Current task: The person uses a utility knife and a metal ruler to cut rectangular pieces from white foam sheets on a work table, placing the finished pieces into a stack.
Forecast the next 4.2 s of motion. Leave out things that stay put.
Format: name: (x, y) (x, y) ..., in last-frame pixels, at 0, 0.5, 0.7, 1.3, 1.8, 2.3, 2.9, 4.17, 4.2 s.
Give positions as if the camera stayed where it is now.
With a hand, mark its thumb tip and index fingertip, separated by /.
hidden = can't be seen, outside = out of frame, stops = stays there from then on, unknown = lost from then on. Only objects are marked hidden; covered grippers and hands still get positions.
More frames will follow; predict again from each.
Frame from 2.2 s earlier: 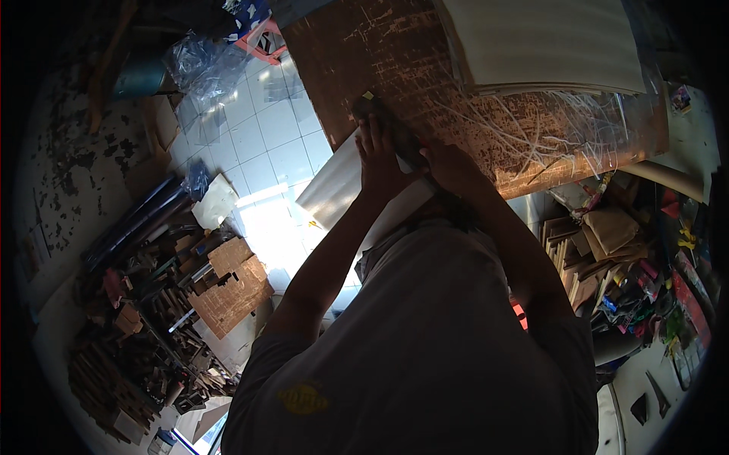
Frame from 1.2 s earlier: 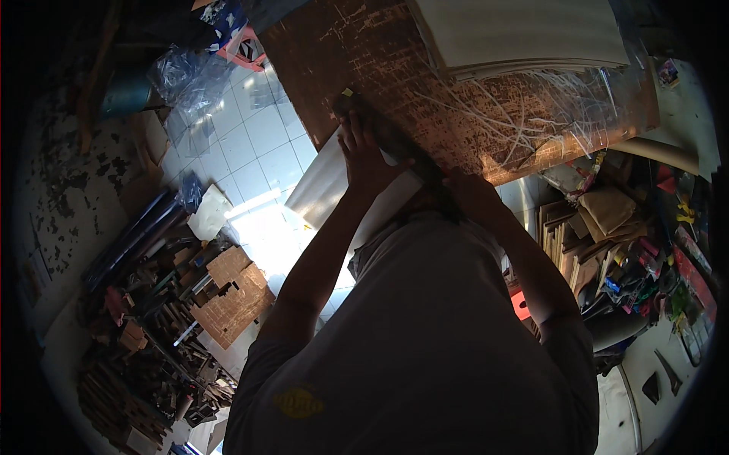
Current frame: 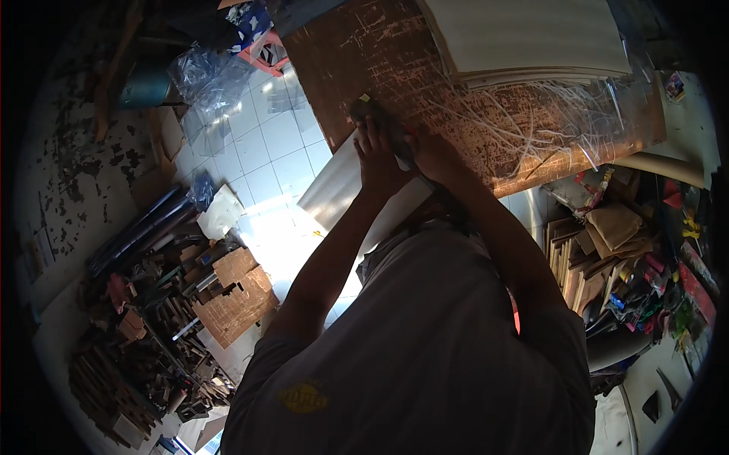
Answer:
red utility knife: (409, 139) (398, 128) (422, 151) (465, 195) (471, 193) (461, 181) (457, 158) (500, 121) (498, 124)
dark metal ruler: (408, 155) (405, 154) (406, 150) (413, 153) (412, 155) (413, 150) (455, 129) (469, 153) (469, 153)
white foam sheet with brown backing: (351, 193) (351, 191) (351, 191) (351, 192) (353, 197) (371, 195) (359, 188) (385, 206) (385, 206)
left hand: (421, 169)/(381, 121) (424, 168)/(384, 120) (424, 168)/(382, 122) (424, 168)/(381, 122) (424, 169)/(381, 123) (373, 161)/(330, 141) (353, 168)/(323, 160) (388, 194)/(358, 166) (389, 194)/(358, 166)
right hand: (411, 136)/(419, 132) (398, 126)/(398, 117) (421, 146)/(426, 141) (464, 199)/(471, 195) (466, 202)/(478, 195) (447, 202)/(468, 175) (436, 179)/(445, 163) (448, 151)/(477, 150) (449, 148)/(478, 148)

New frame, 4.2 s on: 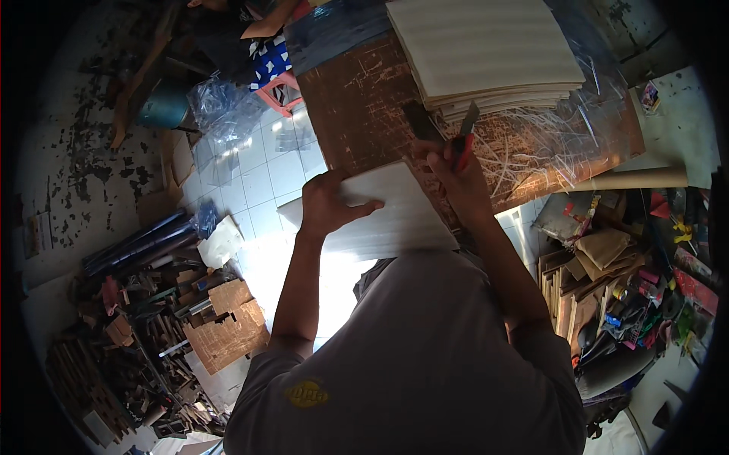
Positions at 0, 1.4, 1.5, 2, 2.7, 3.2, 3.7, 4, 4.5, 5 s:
red utility knife: (462, 136) (468, 129) (483, 138) (426, 200) (418, 204) (418, 204) (429, 208) (455, 196) (466, 200) (455, 192)
dark metal ruler: (428, 134) (428, 134) (428, 134) (428, 134) (428, 134) (428, 134) (428, 134) (424, 150) (439, 158) (437, 164)
white foam sheet with brown backing: (374, 216) (355, 213) (340, 211) (335, 201) (333, 192) (334, 191) (333, 191) (345, 198) (337, 215) (319, 220)
left hand: (377, 205)/(352, 181) (370, 199)/(343, 173) (361, 195)/(336, 169) (370, 182)/(359, 154) (392, 213)/(402, 195) (393, 214)/(404, 192) (388, 211)/(401, 193) (316, 176)/(278, 162) (318, 194)/(343, 187) (289, 226)/(293, 224)
right hand: (423, 159)/(449, 158) (422, 151)/(445, 149) (435, 144)/(456, 148) (423, 206)/(428, 199) (419, 210)/(424, 202) (419, 211)/(427, 204) (428, 217)/(428, 207) (448, 207)/(457, 197) (457, 211)/(468, 196) (450, 199)/(452, 210)

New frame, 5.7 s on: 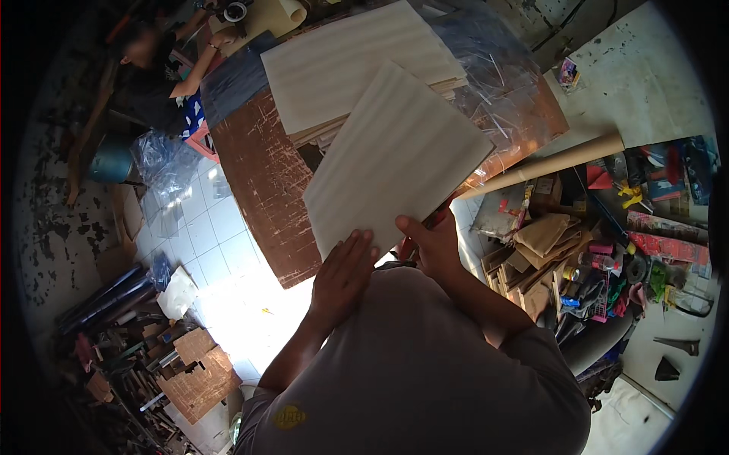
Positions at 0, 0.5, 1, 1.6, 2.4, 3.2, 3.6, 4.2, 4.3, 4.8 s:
red utility knife: (439, 218) (542, 209) (532, 179) (413, 235) (373, 223) (387, 244) (394, 250) (406, 262) stops
dark metal ruler: (338, 192) (338, 192) (338, 192) (338, 192) (340, 187) (354, 204) (358, 207) (374, 212) (372, 214) (380, 214)
white foam sheet with brown backing: (393, 159) (500, 177) (495, 136) stops
white foam sheet with brown backing: (347, 63) (347, 63) (347, 63) (347, 63) (357, 66) (302, 79) (121, 197) (276, 195) (277, 197) (271, 208)
left hand: (369, 269)/(375, 246) (418, 261)/(418, 224) (363, 264)/(350, 240) (319, 224)/(317, 222) (286, 97)/(287, 106) (235, 120)/(239, 115) (132, 271)/(124, 266) (289, 221)/(286, 207) (252, 201)/(232, 185) (217, 217)/(223, 218)
right hand: (398, 215)/(402, 203) (532, 192)/(530, 185) (528, 162)/(523, 167) (398, 241)/(408, 233) (362, 237)/(379, 217) (378, 256)/(392, 251) (384, 260)/(399, 256) (398, 266)/(411, 264) (395, 270)/(411, 266) (398, 271)/(416, 268)

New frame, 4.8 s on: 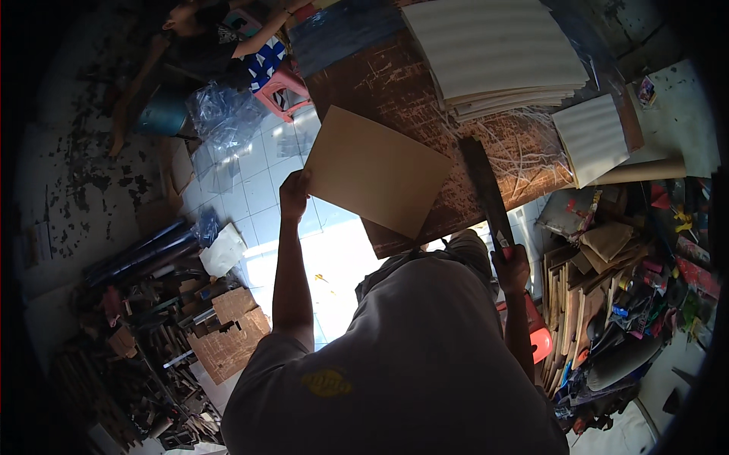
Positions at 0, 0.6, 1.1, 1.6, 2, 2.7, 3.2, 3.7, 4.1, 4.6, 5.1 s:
red utility knife: (506, 250) (505, 234) (497, 249) (445, 213) (447, 216) (450, 215) (451, 216) (449, 217) (452, 213) (470, 197) (410, 137)
dark metal ruler: (487, 193) (475, 176) (471, 188) (413, 163) (415, 154) (415, 153) (416, 155) (416, 154) (417, 152) (423, 160) (420, 167)
white foam sheet with brown backing: (377, 169) (357, 175) (368, 173) (379, 184) (368, 184) stops
left hand: (307, 172)/(311, 175) (300, 195)/(292, 187) (344, 231)/(338, 223) (364, 197)/(341, 177) (409, 163)/(394, 133) (415, 166)/(396, 133) unknown
right hand: (494, 253)/(511, 252) (491, 239)/(507, 238) (486, 251)/(501, 246) (440, 218)/(454, 207) (449, 216)/(455, 204) (452, 217)/(457, 208) (450, 217)/(455, 206) (451, 218)/(455, 206) (452, 216)/(458, 202) (468, 202)/(476, 195) (410, 136)/(414, 132)

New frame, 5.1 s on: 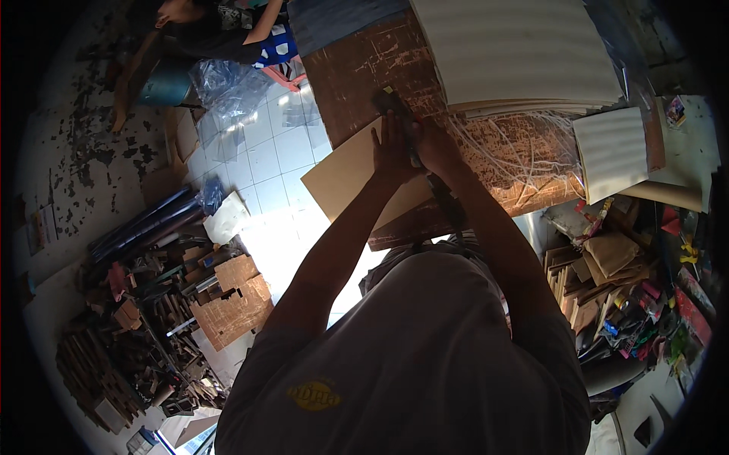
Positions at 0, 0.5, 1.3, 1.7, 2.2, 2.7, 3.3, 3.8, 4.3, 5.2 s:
red utility knife: (416, 129) (410, 120) (459, 196) (472, 215) (414, 120) (426, 138) (472, 191) (411, 115) (454, 184) (430, 133)
right hand: (415, 128)/(420, 122) (409, 119)/(414, 115) (458, 194)/(466, 196) (472, 214)/(478, 217) (415, 114)/(417, 115) (425, 138)/(429, 137) (467, 194)/(473, 194) (411, 112)/(415, 115) (455, 181)/(459, 181) (425, 141)/(437, 137)

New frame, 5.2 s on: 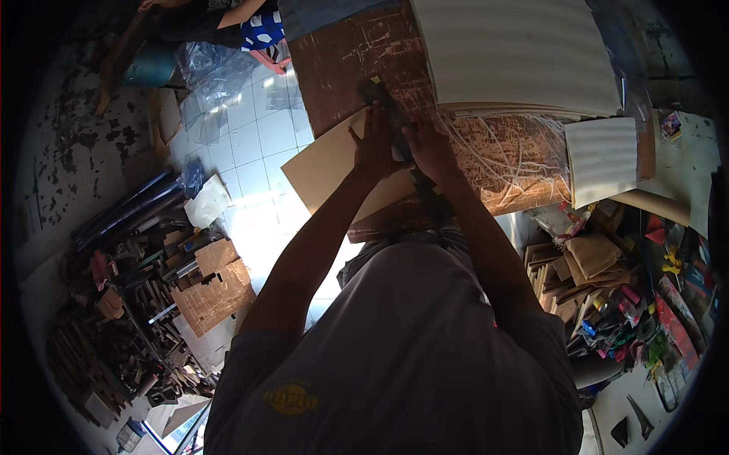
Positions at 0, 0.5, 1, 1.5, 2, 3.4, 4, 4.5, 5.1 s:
red utility knife: (412, 127) (434, 199) (476, 226) (447, 222) (428, 206) (383, 131) (385, 130) (428, 191) (441, 205)
dark metal ruler: (406, 151) (397, 147) (433, 145) (408, 165) (392, 157) (385, 158) (390, 159) stops
white foam sheet with brown backing: (344, 168) (353, 176) (320, 170) (341, 179) (333, 182) stops
left hand: (407, 169)/(382, 111) (328, 167)/(305, 145) (277, 216)/(271, 215) (368, 194)/(355, 169) (383, 157)/(367, 125) (395, 172)/(361, 122) (397, 174)/(368, 121) (396, 174)/(363, 122) (398, 177)/(375, 129)
right hand: (407, 136)/(419, 131) (423, 219)/(441, 197) (449, 239)/(473, 216) (431, 233)/(451, 215) (417, 224)/(436, 202) (384, 129)/(389, 128) (384, 127)/(388, 125) (427, 190)/(437, 193) (441, 205)/(447, 208)

